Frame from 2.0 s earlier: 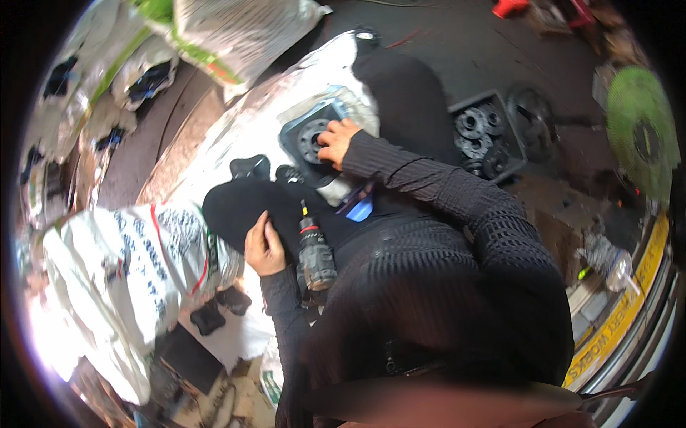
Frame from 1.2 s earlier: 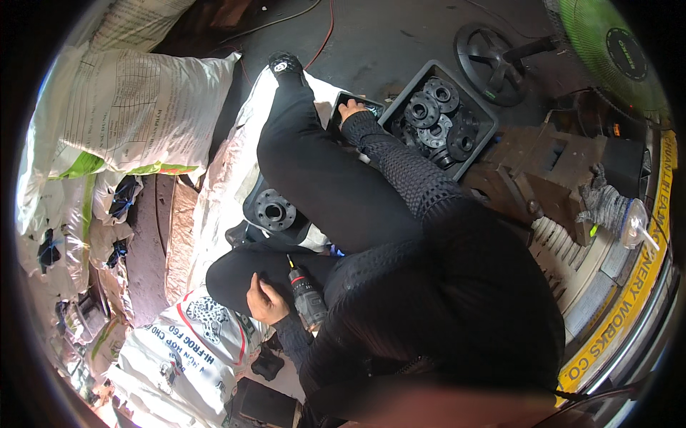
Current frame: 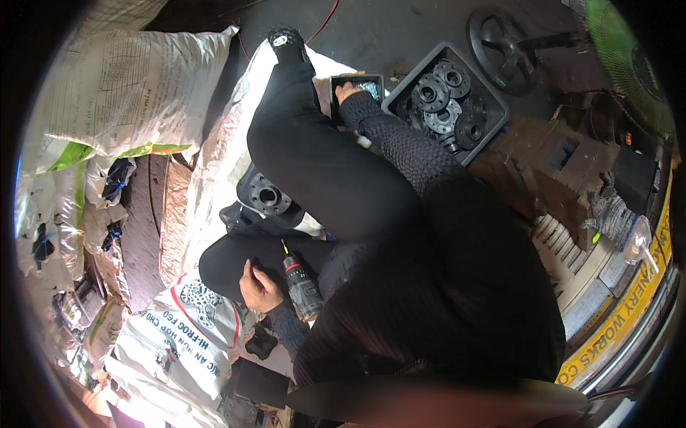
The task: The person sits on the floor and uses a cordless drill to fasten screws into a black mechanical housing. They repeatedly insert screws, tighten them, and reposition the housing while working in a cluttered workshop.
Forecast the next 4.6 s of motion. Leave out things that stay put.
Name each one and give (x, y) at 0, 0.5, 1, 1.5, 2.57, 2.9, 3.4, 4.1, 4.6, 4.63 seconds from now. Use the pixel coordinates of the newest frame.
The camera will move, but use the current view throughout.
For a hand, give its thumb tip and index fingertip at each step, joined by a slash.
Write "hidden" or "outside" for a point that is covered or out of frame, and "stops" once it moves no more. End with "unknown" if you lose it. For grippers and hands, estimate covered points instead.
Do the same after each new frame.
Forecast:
cordless drill: (301, 289) (301, 289) (301, 289) (301, 289) (268, 319) (262, 310) (262, 309) (262, 316) (263, 311) (265, 311)
handful of silver screws: hidden hidden (360, 105) (361, 110) (290, 219) (285, 216) (290, 219) (298, 228) (303, 221) (304, 222)
left hand: (254, 271)/(247, 262) (255, 272)/(248, 264) (255, 270)/(248, 262) (282, 296)/(274, 278) (292, 323)/(257, 301) (285, 311)/(250, 292) (288, 315)/(255, 292) (291, 326)/(253, 301) (286, 315)/(257, 293) (285, 312)/(256, 291)
right hand: (344, 100)/(343, 91) (343, 97)/(345, 92) (359, 103)/(353, 96) (356, 97)/(349, 96) (278, 212)/(267, 214) (273, 207)/(264, 209) (273, 208)/(269, 212) (278, 214)/(278, 226) (283, 212)/(284, 219) (284, 212)/(284, 219)

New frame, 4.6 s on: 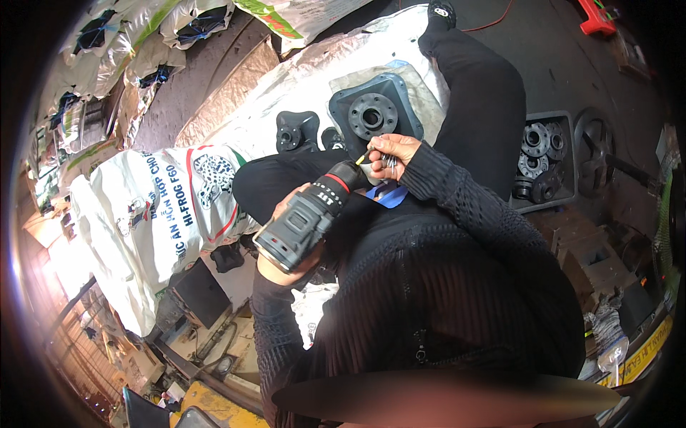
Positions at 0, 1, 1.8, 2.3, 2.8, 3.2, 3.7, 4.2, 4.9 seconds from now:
cordless drill: (307, 217) (303, 143) (294, 128) (308, 130) (303, 125) (325, 179) (336, 182) (340, 178) (329, 183)
round flange with holes: (372, 116) (367, 121) (359, 120) (367, 123) (367, 120) (370, 115) stops
handful of silver screws: (389, 162) hidden (394, 124) (403, 130) (403, 125) (413, 135) (399, 138) stops
left hand: (319, 232)/(309, 192) (305, 173)/(303, 147) (292, 159)/(292, 138) (311, 159)/(306, 134) (311, 156)/(306, 138) (337, 213)/(337, 184) (342, 203)/(345, 174) (347, 197)/(349, 171) (337, 202)/(339, 177)
right hand: (378, 140)/(372, 148) (381, 115)/(385, 122) (373, 115)/(379, 120) (381, 121)/(390, 127) (380, 120)/(390, 126) (417, 120)/(393, 114) (400, 117)/(380, 114) (395, 116)/(378, 115) (393, 115)/(379, 116)

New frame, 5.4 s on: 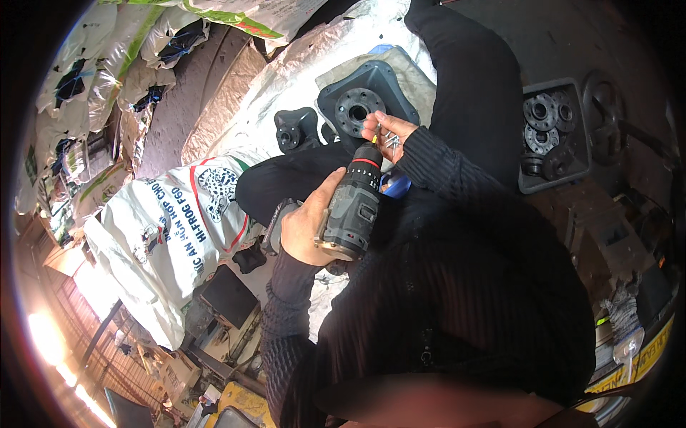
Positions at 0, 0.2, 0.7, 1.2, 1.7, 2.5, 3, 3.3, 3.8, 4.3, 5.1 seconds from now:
cordless drill: (352, 207) (324, 187) (304, 126) (316, 115) (316, 113) (329, 195) (334, 196) (323, 198) (308, 175) (311, 169) (298, 189)
handful of silver screws: (391, 140) (403, 143) (406, 124) hidden hidden (390, 134) (383, 138) (388, 141) hidden hidden hidden
left hand: (350, 220)/(339, 179) (331, 198)/(330, 165) (311, 158)/(306, 125) (313, 142)/(314, 99) (319, 145)/(314, 111) (343, 212)/(338, 179) (345, 213)/(340, 178) (332, 211)/(333, 178) (315, 198)/(311, 165) (318, 181)/(315, 153) (319, 217)/(315, 197)
right hand: (380, 114)/(369, 120) (394, 114)/(382, 122) (385, 114)/(383, 116) (379, 119)/(378, 119) (379, 119)/(381, 120) (395, 113)/(365, 111) (382, 119)/(358, 117) (385, 119)/(365, 112) (380, 108)/(380, 106) (376, 113)/(376, 117) (382, 102)/(383, 98)

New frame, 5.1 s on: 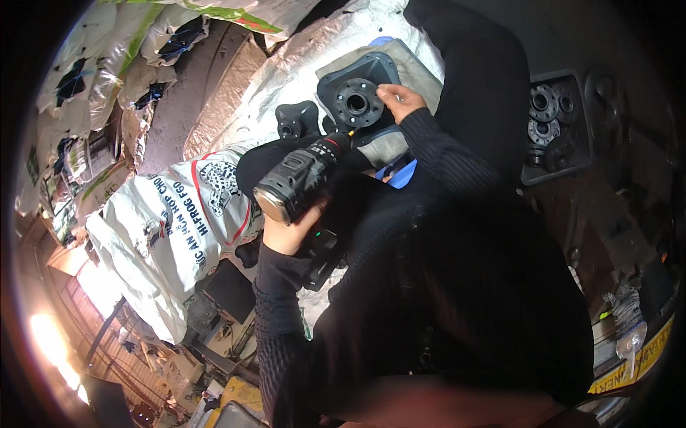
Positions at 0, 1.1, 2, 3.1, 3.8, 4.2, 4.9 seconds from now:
cordless drill: (299, 180) (332, 190) (323, 161) (318, 153) (359, 217) stops
black square housing: (359, 77) (364, 78) (364, 83) (364, 81) (208, 204) (296, 219) hidden
round flange with holes: (358, 103) (355, 101) (351, 109) (351, 108) (247, 183) hidden hidden
left hand: (320, 207)/(315, 187) (342, 205)/(338, 168) (335, 175)/(330, 137) (340, 174)/(335, 134) (235, 238)/(231, 224) (287, 215)/(277, 212) (149, 231)/(139, 229)
right hand: (383, 93)/(383, 89) (381, 112)/(366, 110) (371, 124)/(373, 126) (365, 126)/(365, 126) (279, 173)/(277, 164) (347, 78)/(342, 76) (586, 84)/(582, 78)

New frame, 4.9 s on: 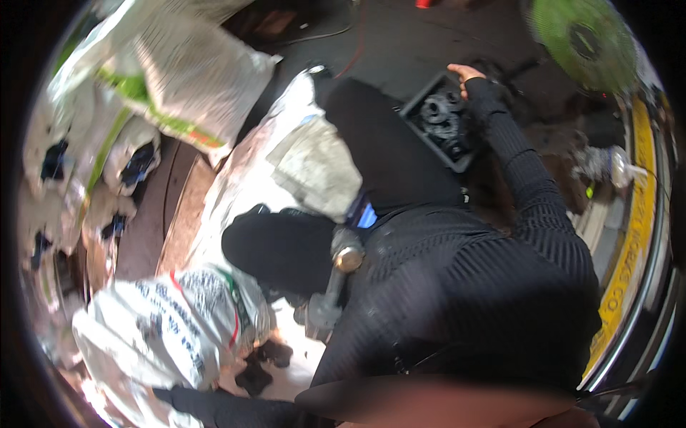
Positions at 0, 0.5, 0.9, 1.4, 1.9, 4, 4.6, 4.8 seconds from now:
cordless drill: (338, 273) (338, 273) (338, 273) (338, 273) (346, 261) (313, 258) (311, 244) (273, 232)
round flange with holes: hidden (468, 130) (471, 130) (310, 171) stops
left hand: (136, 353)/(124, 352) (172, 299)/(143, 278) (318, 194)/(332, 169) (314, 247)/(303, 226) (352, 285)/(323, 253) (321, 259)/(304, 224) (324, 244)/(299, 210) (301, 233)/(284, 212)
right hand: (453, 70)/(449, 70) (466, 137)/(474, 134) (466, 128)/(472, 124) (321, 173)/(321, 169) (322, 174)/(321, 168) (321, 176)/(318, 183) (323, 174)/(317, 182) (336, 159)/(332, 164)

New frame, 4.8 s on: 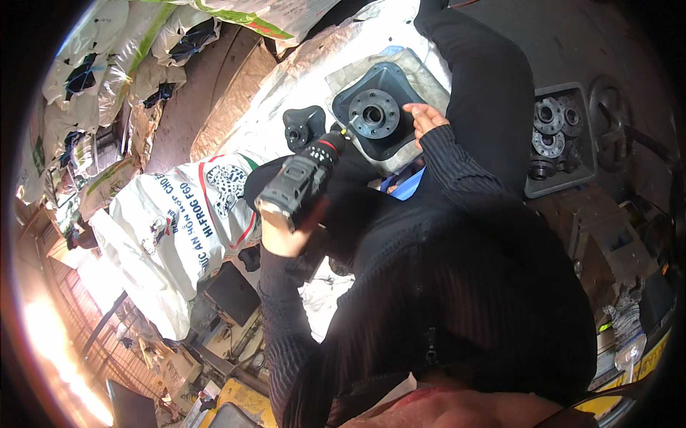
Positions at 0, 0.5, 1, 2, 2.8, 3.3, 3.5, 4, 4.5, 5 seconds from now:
cordless drill: (300, 182) (300, 153) (298, 145) (315, 134) (336, 195) (327, 198) (318, 201) (304, 196) (329, 171) (342, 160)
handful of silver screws: hidden hidden hidden hidden (400, 133) (388, 141) (388, 145) hidden hidden hidden
left hand: (323, 205)/(313, 177) (316, 179)/(305, 152) (311, 172)/(304, 150) (322, 164)/(309, 144) (354, 214)/(343, 182) (340, 216)/(335, 190) (335, 225)/(328, 198) (320, 223)/(311, 195) (325, 209)/(321, 178) (334, 188)/(334, 149)
right hand: (409, 108)/(402, 110) (379, 108)/(384, 114) (374, 112)/(380, 116) (383, 113)/(393, 116) (398, 121)/(384, 106) (391, 146)/(373, 107) (393, 151)/(368, 113) (398, 146)/(381, 122) (392, 109)/(394, 104) (387, 115)/(388, 116)

